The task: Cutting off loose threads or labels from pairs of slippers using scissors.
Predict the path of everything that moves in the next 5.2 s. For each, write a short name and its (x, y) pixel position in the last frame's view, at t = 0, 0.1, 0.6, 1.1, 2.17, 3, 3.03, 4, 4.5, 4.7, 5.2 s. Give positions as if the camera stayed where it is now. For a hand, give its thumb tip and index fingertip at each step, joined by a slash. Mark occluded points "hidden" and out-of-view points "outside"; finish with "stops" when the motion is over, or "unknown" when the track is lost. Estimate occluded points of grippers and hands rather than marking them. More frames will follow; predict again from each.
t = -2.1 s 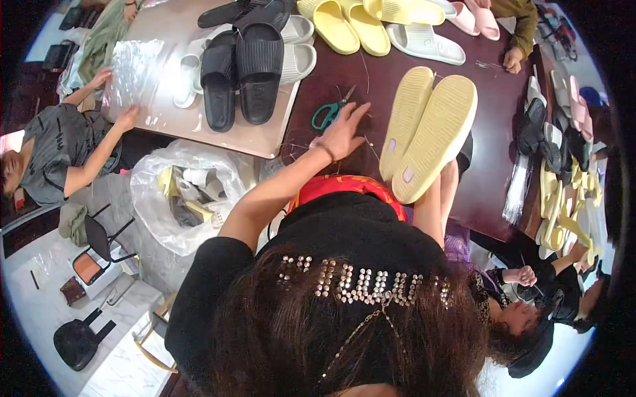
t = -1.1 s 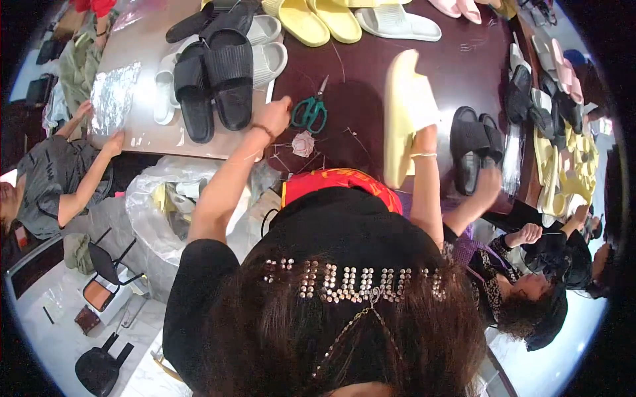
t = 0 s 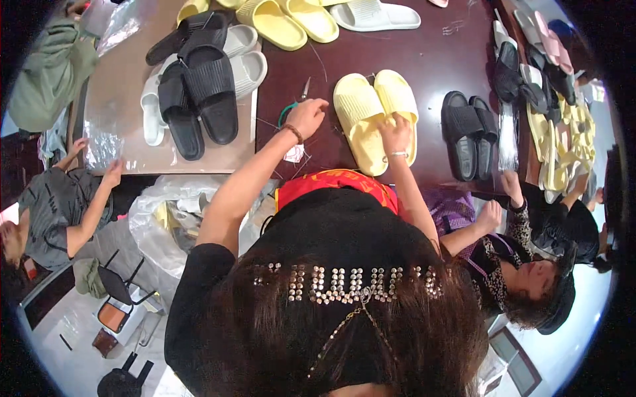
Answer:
pair of yellow slippers: (376, 117) (375, 117) (420, 102) (430, 104) hidden (425, 113) (428, 112) (440, 108) (421, 112) (433, 115) (423, 115)
red-bordered white sticker: hidden hidden (384, 102) (393, 91) hidden (374, 114) (376, 116) (351, 114) (338, 113) (295, 127) (295, 147)
red-bordered white sticker: hidden hidden (423, 150) (428, 150) hidden (411, 171) (410, 173) (396, 178) (406, 173) (416, 172) (408, 168)
left hand: (320, 111)/(322, 102) (328, 115)/(330, 106) (340, 112)/(342, 98) (368, 132)/(353, 98) (289, 149)/(286, 147) (360, 112)/(354, 106) (368, 114)/(361, 107) (376, 119)/(372, 116) (327, 116)/(328, 118) (289, 131)/(291, 129) (296, 166)/(298, 159)
right hand: (381, 121)/(393, 112) (384, 114)/(393, 106) (448, 110)/(428, 90) (457, 119)/(441, 88) unknown

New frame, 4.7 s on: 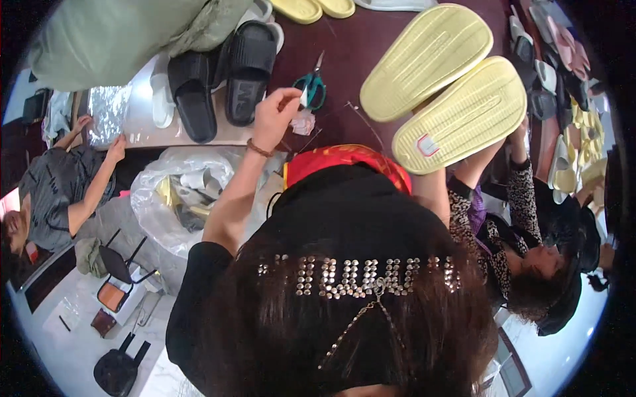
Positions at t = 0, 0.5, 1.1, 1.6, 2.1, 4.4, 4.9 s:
pair of yellow slippers: (444, 89) (435, 91) hidden hidden hidden hidden (404, 88)
red-bordered white sticker: (304, 97) (303, 120) hidden hidden hidden hidden hidden
red-bordered white sticker: (427, 146) (419, 143) (422, 147) (421, 142) (422, 143) (281, 136) hidden
left hand: (298, 101)/(300, 99) (304, 140)/(306, 133) (419, 153)/(420, 144) (416, 151)/(417, 144) (408, 141)/(414, 141) (297, 133)/(294, 117) (312, 88)/(307, 70)
right hand: (446, 119)/(429, 97) (446, 104)/(427, 81) unknown

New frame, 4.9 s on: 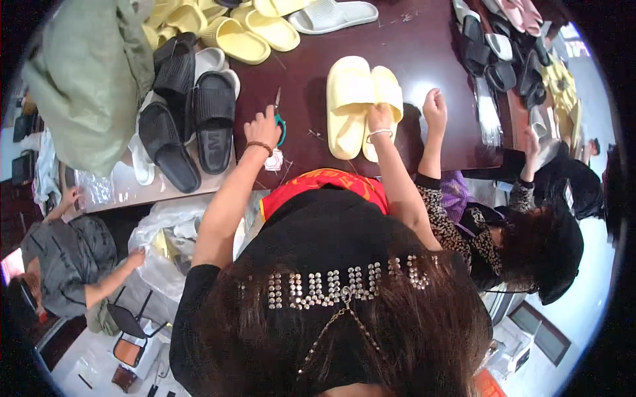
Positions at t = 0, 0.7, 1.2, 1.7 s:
teal-handled scissors: (277, 121) (280, 143) (325, 145) (340, 129)
left hand: (277, 123)/(269, 107) (278, 150)/(279, 133) (321, 154)/(324, 148) (333, 140)/(338, 130)
right hand: (370, 102)/(374, 101) (359, 136)/(365, 130) (356, 136)/(361, 134) (364, 139)/(368, 139)

